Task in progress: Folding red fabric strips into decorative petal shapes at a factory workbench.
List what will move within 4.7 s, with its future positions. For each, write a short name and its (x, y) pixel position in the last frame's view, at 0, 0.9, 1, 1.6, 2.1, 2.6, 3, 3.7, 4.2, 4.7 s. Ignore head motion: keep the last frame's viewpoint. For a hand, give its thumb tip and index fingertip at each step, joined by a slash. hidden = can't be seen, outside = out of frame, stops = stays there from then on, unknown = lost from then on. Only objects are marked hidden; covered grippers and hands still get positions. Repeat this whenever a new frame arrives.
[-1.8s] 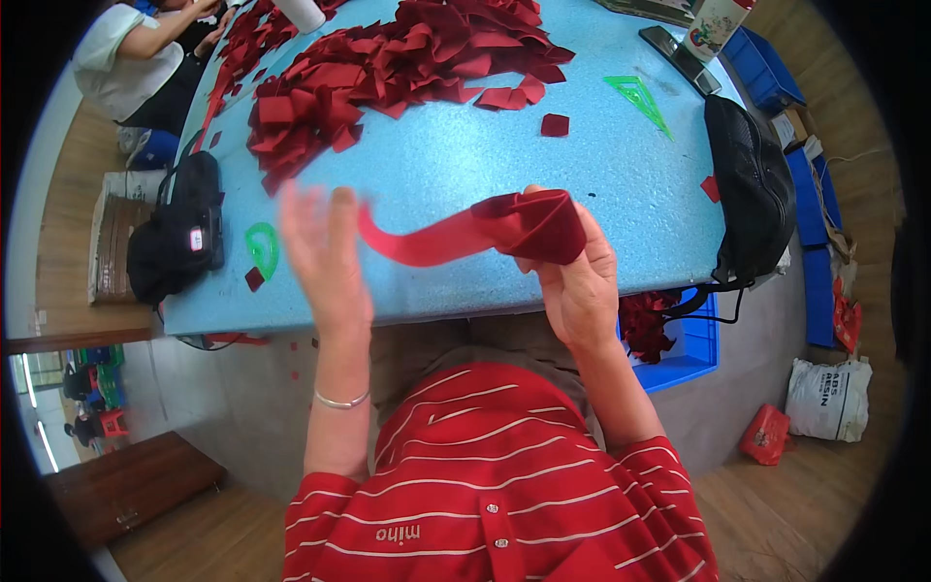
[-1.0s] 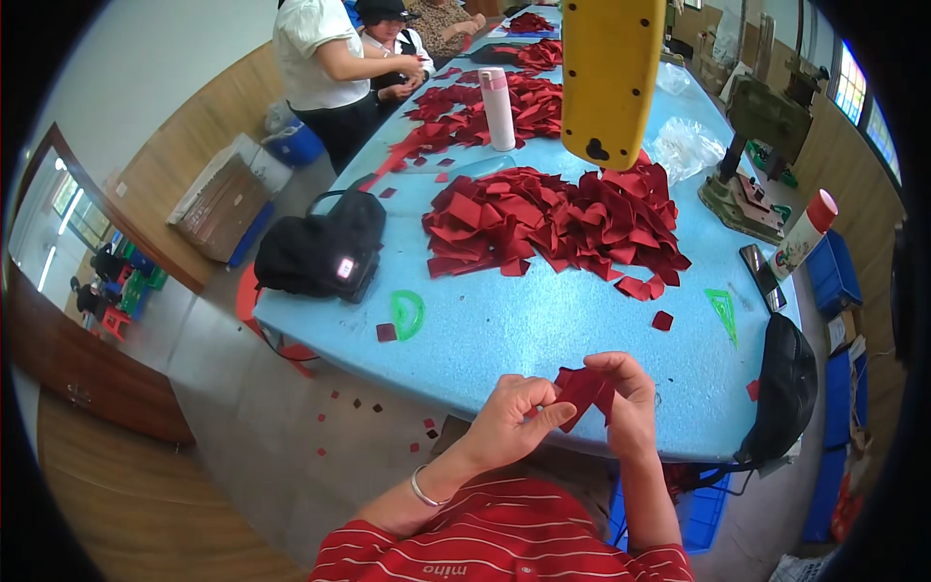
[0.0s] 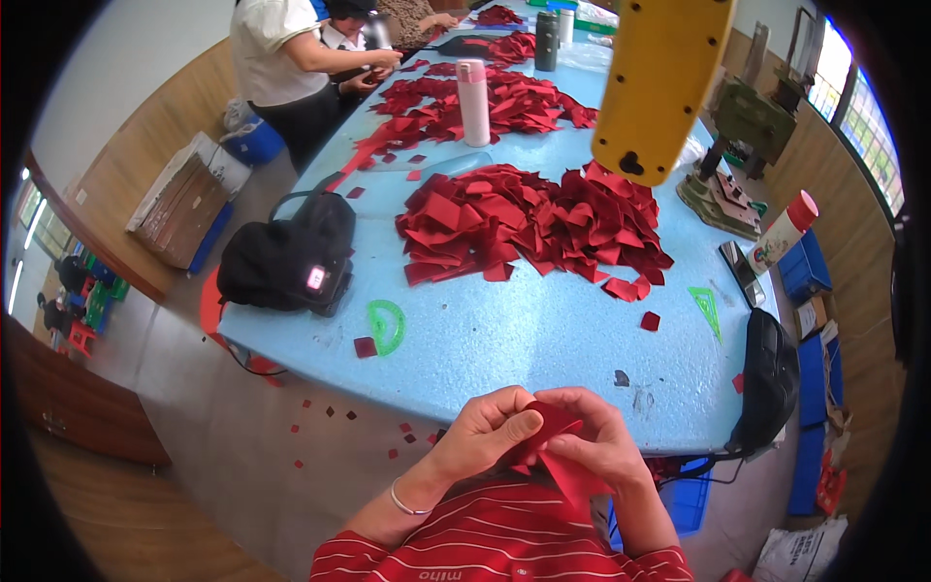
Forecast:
red fabric strip: (556, 436) (613, 424) (617, 415) (571, 462) (549, 419) (566, 378) (586, 372) (556, 339) (571, 338) (570, 350)
left hand: (530, 416)/(537, 425) (555, 437)/(526, 431) (532, 421)/(499, 417) (582, 445)/(558, 417) (504, 404)/(498, 403) (557, 404)/(543, 391) (555, 415)/(547, 381) (535, 319)/(548, 318) (565, 323)/(559, 324) (559, 309)/(556, 302)
right hand: (553, 437)/(541, 405) (666, 417)/(666, 407) (683, 413)/(688, 406) (602, 446)/(615, 440) (600, 423)/(605, 420) (604, 386)/(587, 380) (603, 351)/(583, 351) (567, 357)/(580, 314) (575, 339)/(557, 316) (578, 344)/(549, 335)

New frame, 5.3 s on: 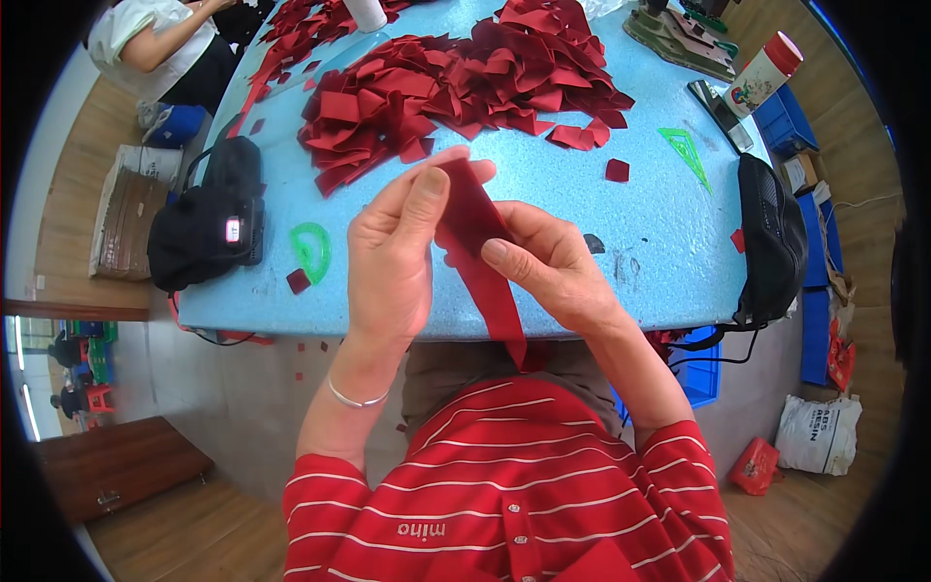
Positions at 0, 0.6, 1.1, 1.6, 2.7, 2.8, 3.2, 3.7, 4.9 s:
red fabric strip: (474, 230) (479, 228) (489, 229) (499, 227) (473, 260) (472, 259) (498, 258) (493, 261) (490, 277)
left hand: (428, 171)/(462, 152) (426, 157)/(478, 134) (450, 155)/(500, 134) (419, 146)/(493, 125) (461, 218)/(459, 205) (457, 225)/(455, 217) (470, 215)/(465, 216) (465, 213)/(460, 218) (471, 254)/(478, 264)
right hand: (490, 240)/(463, 225) (485, 240)/(481, 227) (514, 216)/(478, 217) (512, 216)/(493, 216) (485, 236)/(486, 232) (482, 234)/(483, 228) (494, 233)/(497, 229) (490, 232)/(492, 230) (483, 260)/(482, 264)

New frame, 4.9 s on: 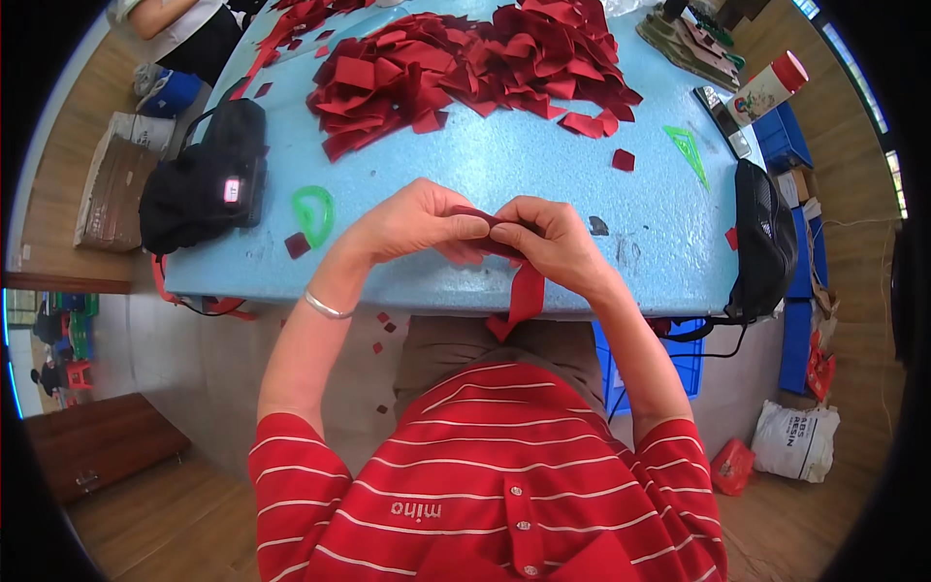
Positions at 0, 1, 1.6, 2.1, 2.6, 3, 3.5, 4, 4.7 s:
red fabric strip: (502, 247) (526, 255) (533, 258) (519, 247) (539, 259) (536, 253) (498, 253) (494, 274) (501, 272)
left hand: (486, 222)/(490, 234) (479, 258)/(480, 253) (490, 274)/(498, 263) (464, 276)/(467, 264) (475, 287)/(476, 269) (482, 295)/(495, 287) (476, 287)/(483, 284) (478, 304)/(467, 286) (480, 277)/(461, 256)
right hand: (496, 231)/(494, 235) (548, 247)/(542, 251) (528, 251)/(529, 249) (550, 240)/(544, 236) (563, 258)/(561, 240) (517, 253)/(526, 241) (480, 266)/(474, 259) (497, 270)/(486, 274) (506, 288)/(490, 272)

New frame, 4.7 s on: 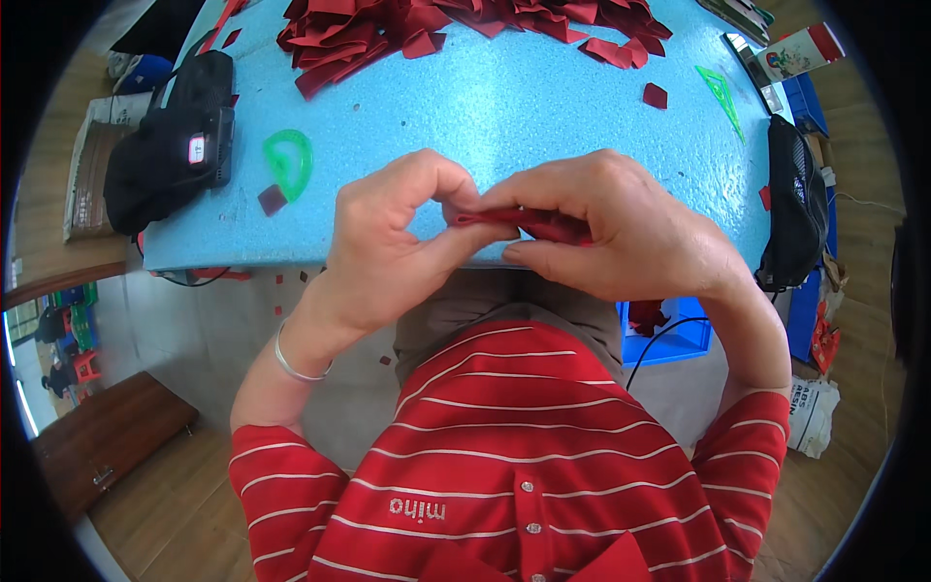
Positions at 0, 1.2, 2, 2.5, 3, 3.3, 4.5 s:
red fabric strip: (524, 223) (468, 155) (530, 257) (522, 217) (470, 184) (524, 202) (598, 217)
left hand: (495, 228)/(469, 201) (456, 133)/(471, 115) (539, 270)/(533, 248) (501, 261)/(500, 238) (449, 157)/(455, 139) (511, 183)/(508, 161) (582, 203)/(572, 195)
right hand: (531, 244)/(508, 222) (485, 296)/(474, 271) (538, 132)/(489, 139) (594, 42)/(527, 36) (509, 385)/(495, 377) (587, 213)/(582, 157) (619, 207)/(599, 181)

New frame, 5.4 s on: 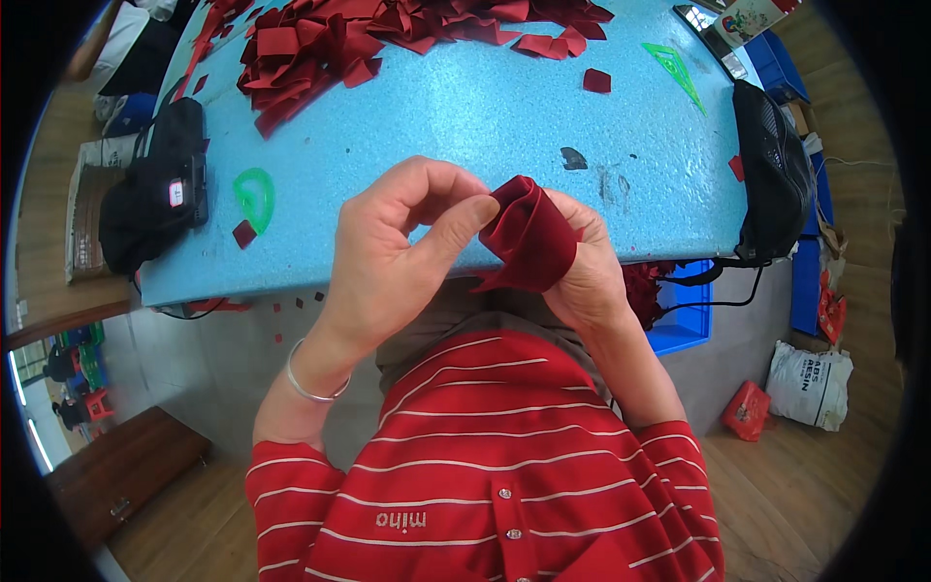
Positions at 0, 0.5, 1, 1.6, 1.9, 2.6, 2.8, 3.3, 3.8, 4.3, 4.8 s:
red fabric strip: (528, 233) (534, 227) (538, 227) (511, 265) (521, 261) (496, 278) (490, 278) (481, 248) (488, 235) (476, 229) (482, 251)
left hand: (486, 210)/(479, 192) (493, 210)/(491, 196) (493, 293)/(498, 285) (432, 161)/(453, 197) (400, 175)/(443, 166) (438, 233)/(452, 199) (447, 268)/(463, 221) (439, 223)/(442, 198) (420, 230)/(429, 219) (452, 228)/(444, 194) (429, 216)/(436, 202)
right hand: (522, 216)/(502, 207) (537, 211)/(523, 194) (550, 200)/(535, 191) (519, 277)/(494, 258) (542, 265)/(509, 255) (511, 284)/(489, 277) (511, 282)/(479, 273) (489, 260)/(468, 247) (501, 248)/(481, 233) (480, 246)/(473, 242) (491, 245)/(466, 240)

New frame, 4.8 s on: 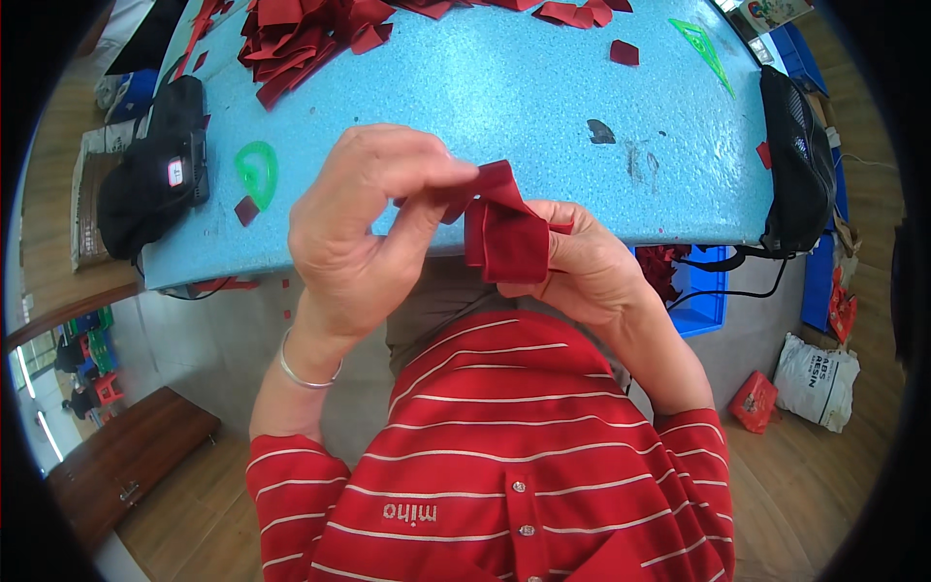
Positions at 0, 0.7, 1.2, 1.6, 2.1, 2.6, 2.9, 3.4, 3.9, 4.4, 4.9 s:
red fabric strip: (505, 227) (495, 230) (485, 231) (488, 235) (484, 265) (489, 275) (490, 270) (483, 265) (482, 267) (487, 272) (496, 236)
left hand: (445, 187)/(455, 171) (435, 213)/(455, 166) (419, 223)/(445, 181) (403, 265)/(439, 218) (437, 240)/(438, 229) (408, 284)/(437, 292) (395, 277)/(456, 289) (439, 252)/(474, 228) (426, 276)/(463, 244) (423, 276)/(464, 271) (458, 232)/(460, 208)
right hand: (515, 221)/(486, 215) (512, 228)/(488, 225) (510, 230)/(482, 225) (522, 226)/(491, 221) (489, 248)/(466, 248) (481, 258)/(460, 256) (482, 261)/(461, 259) (470, 255)/(457, 255) (490, 253)/(461, 254) (475, 255)/(454, 256) (484, 244)/(465, 228)

